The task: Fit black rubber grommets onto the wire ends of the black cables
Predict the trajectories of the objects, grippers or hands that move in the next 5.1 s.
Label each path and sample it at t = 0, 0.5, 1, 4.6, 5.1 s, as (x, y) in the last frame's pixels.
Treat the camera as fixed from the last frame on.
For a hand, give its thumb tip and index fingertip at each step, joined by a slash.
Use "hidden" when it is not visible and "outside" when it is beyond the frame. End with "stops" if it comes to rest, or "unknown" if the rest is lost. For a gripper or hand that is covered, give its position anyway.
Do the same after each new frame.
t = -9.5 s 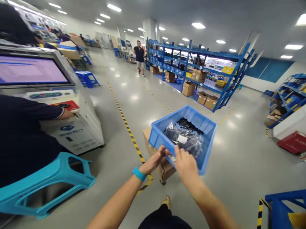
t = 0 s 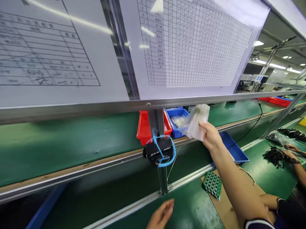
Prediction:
small clear bags with yellowish contents: (197, 122) (182, 117) (195, 132) (226, 138) outside
clear bags with whitish contents: hidden hidden hidden (199, 146) (192, 125)
right hand: (200, 123)/(197, 123) (181, 111)/(183, 112) (197, 132)/(201, 125) (236, 142)/(233, 129) outside/(263, 216)

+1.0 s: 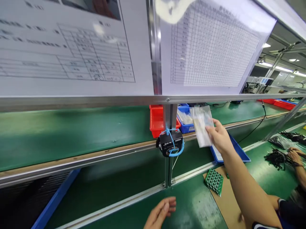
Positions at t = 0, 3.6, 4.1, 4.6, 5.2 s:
small clear bags with yellowish contents: (202, 125) (231, 132) (260, 212) outside hidden
clear bags with whitish contents: hidden (207, 137) (200, 119) hidden hidden
left hand: (167, 201)/(175, 199) (213, 126)/(198, 110) (206, 110)/(200, 108) outside unknown
right hand: (205, 125)/(208, 120) (240, 135)/(238, 125) (276, 218)/(260, 200) unknown

